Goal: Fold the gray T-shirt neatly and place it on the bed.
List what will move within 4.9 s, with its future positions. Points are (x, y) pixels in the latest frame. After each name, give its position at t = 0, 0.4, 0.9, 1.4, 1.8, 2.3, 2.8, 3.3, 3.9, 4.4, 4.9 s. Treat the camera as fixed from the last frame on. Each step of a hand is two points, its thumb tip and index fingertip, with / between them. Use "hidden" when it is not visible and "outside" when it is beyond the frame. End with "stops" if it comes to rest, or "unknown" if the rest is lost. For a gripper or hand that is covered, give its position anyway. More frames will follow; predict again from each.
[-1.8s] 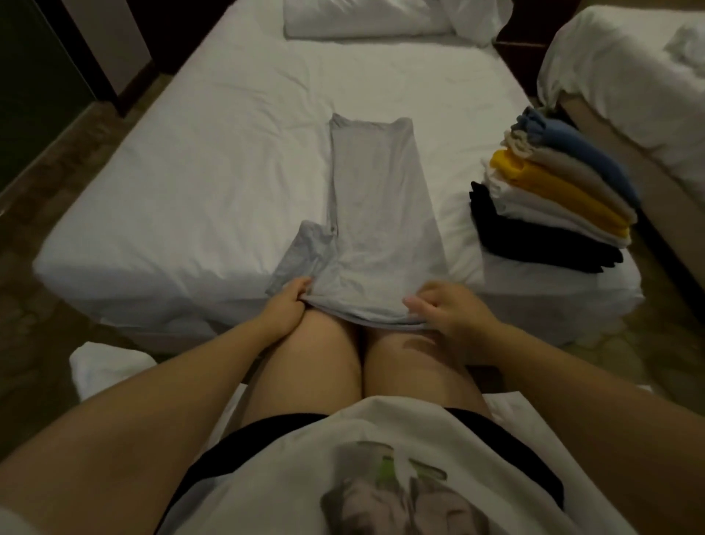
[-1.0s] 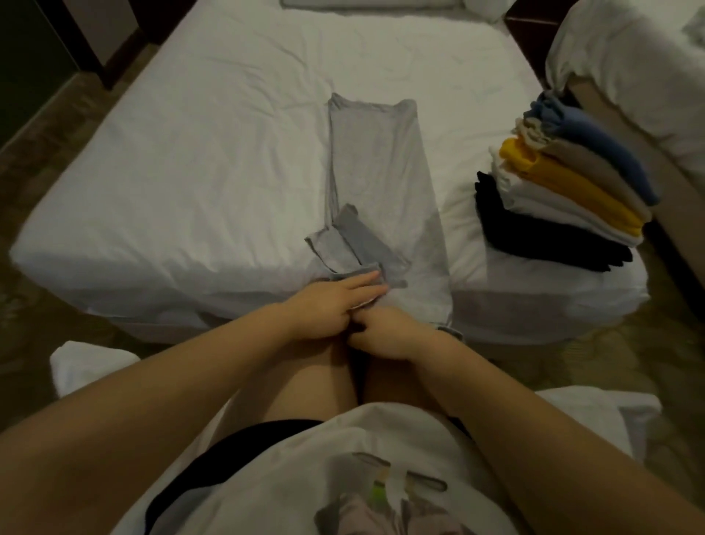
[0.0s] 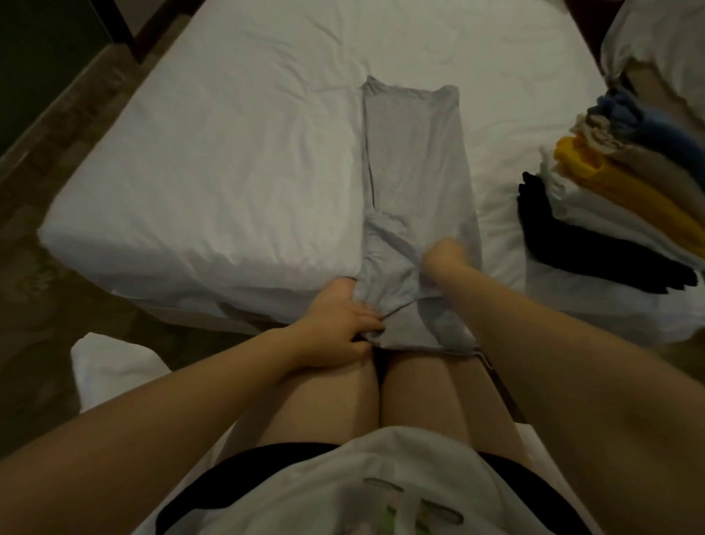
gray T-shirt: (419, 199) (421, 212) (424, 198) (434, 157) (412, 159) (414, 137) (413, 136) (418, 140) (412, 217) (408, 167) (400, 181)
left hand: (372, 344)/(379, 333) (370, 328)/(378, 312) (375, 286)/(369, 292) (390, 123)/(399, 127) (378, 98)/(387, 98) (388, 110)/(381, 84) (383, 137)/(358, 111) (366, 175)/(357, 151) (347, 269)/(352, 250) (358, 120)/(359, 134) (352, 140)/(336, 141)
right hand: (426, 248)/(435, 253) (421, 353)/(415, 312) (488, 300)/(478, 300) (476, 114)/(474, 126) (435, 93)/(432, 101) (443, 102)/(441, 100) (445, 127)/(468, 123) (463, 192)/(482, 179) (473, 283)/(469, 271) (459, 136)/(459, 141) (453, 154)/(467, 158)

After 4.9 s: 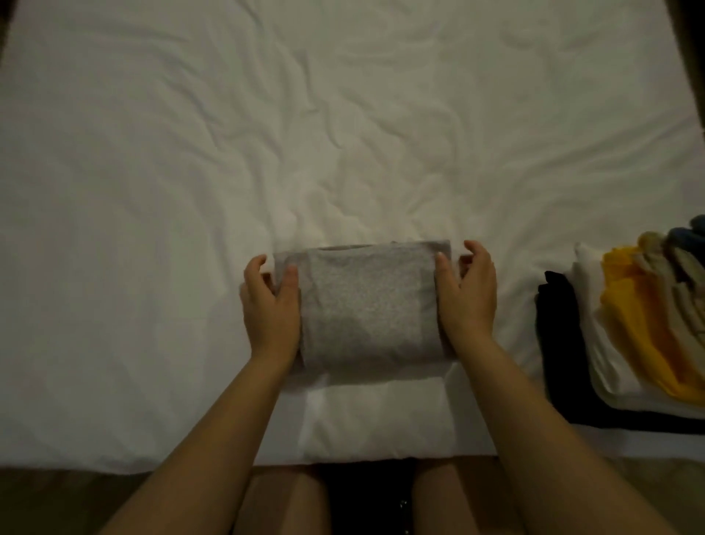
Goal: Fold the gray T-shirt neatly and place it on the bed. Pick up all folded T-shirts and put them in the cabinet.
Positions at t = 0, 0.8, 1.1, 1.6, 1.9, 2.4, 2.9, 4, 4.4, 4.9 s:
gray T-shirt: (368, 309) hidden outside outside outside outside outside outside hidden hidden
stack of folded multicolored T-shirts: (637, 331) (637, 331) (637, 331) (637, 331) (637, 331) (637, 331) (646, 376) outside hidden hidden

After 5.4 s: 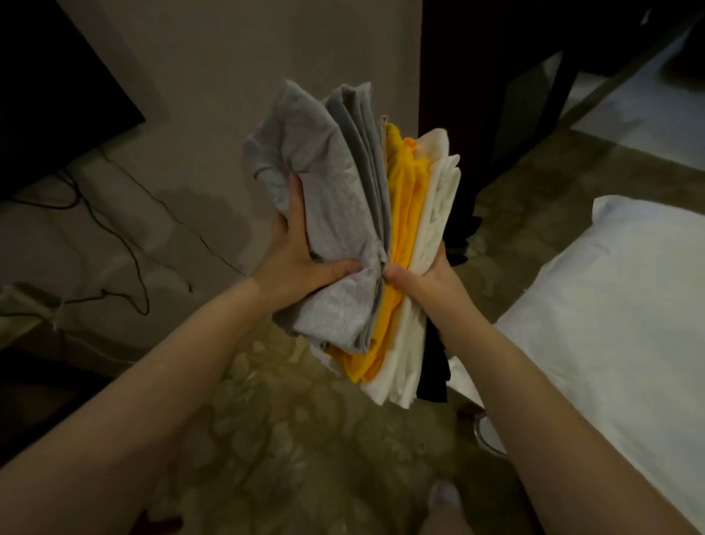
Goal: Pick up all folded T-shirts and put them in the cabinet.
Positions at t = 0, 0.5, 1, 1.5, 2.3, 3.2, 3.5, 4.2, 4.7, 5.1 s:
gray T-shirt: (325, 215) (419, 73) outside outside outside outside outside outside outside outside
stack of folded multicolored T-shirts: (405, 254) (467, 29) outside outside outside outside outside outside outside outside
left hand: (361, 261)/(292, 168) (442, 104)/(403, 52) (587, 13)/outside outside outside outside outside outside outside outside
right hand: (395, 279)/(417, 211) (452, 81)/(472, 81) outside/(632, 6) outside outside outside outside outside outside outside

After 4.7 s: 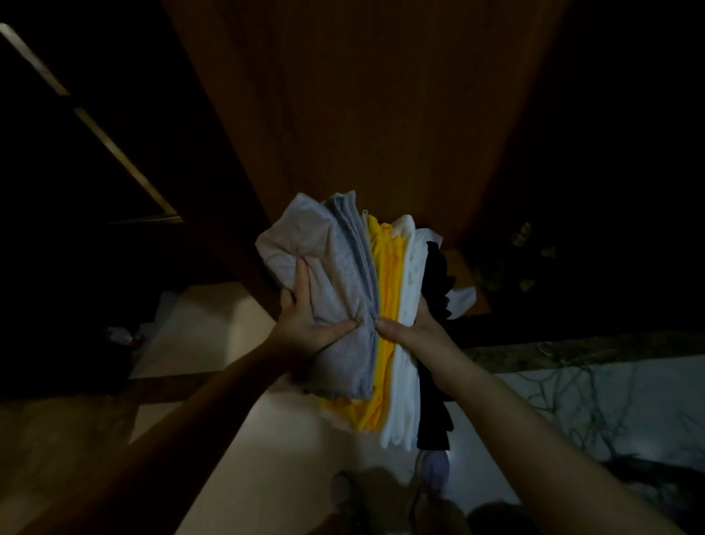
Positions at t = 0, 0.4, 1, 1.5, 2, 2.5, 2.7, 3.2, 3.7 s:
gray T-shirt: (325, 292) (343, 242) (324, 211) (334, 229) (336, 222) (330, 230) (334, 228) (335, 235) (339, 225)
stack of folded multicolored T-shirts: (393, 320) (386, 272) (338, 256) (348, 270) (346, 266) (339, 269) stops
left hand: (364, 321)/(295, 256) (362, 257)/(318, 217) (341, 223)/(309, 193) (353, 251)/(333, 226) (354, 231)/(332, 210) (359, 229)/(346, 204) (358, 236)/(349, 210) (354, 249)/(343, 216) (352, 224)/(344, 197)
right hand: (370, 324)/(394, 272) (377, 258)/(387, 232) (343, 234)/(347, 221) (358, 249)/(356, 237) (363, 248)/(353, 249) (352, 244)/(350, 232) (352, 239)/(355, 232) (361, 241)/(375, 227) (373, 212)/(387, 199)

